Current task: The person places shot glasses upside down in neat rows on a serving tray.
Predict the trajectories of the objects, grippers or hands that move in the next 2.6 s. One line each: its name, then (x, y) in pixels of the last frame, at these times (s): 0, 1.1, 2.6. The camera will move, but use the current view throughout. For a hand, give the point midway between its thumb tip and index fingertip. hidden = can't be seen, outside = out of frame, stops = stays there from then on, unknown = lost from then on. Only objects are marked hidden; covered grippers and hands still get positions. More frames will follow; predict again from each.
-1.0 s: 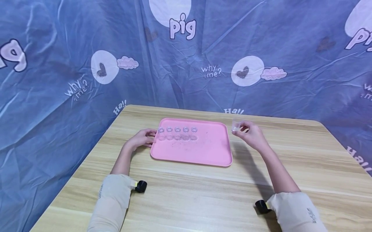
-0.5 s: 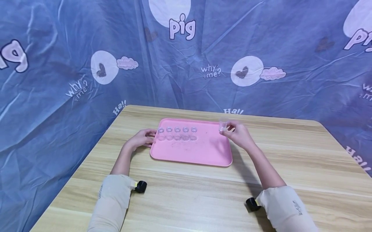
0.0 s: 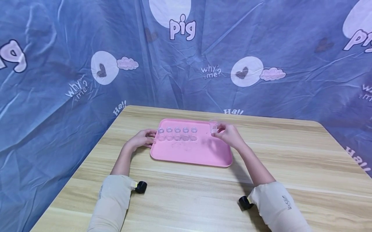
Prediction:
clear shot glass: (213, 128) (205, 134) (203, 134)
right hand: (218, 133) (215, 132) (205, 131)

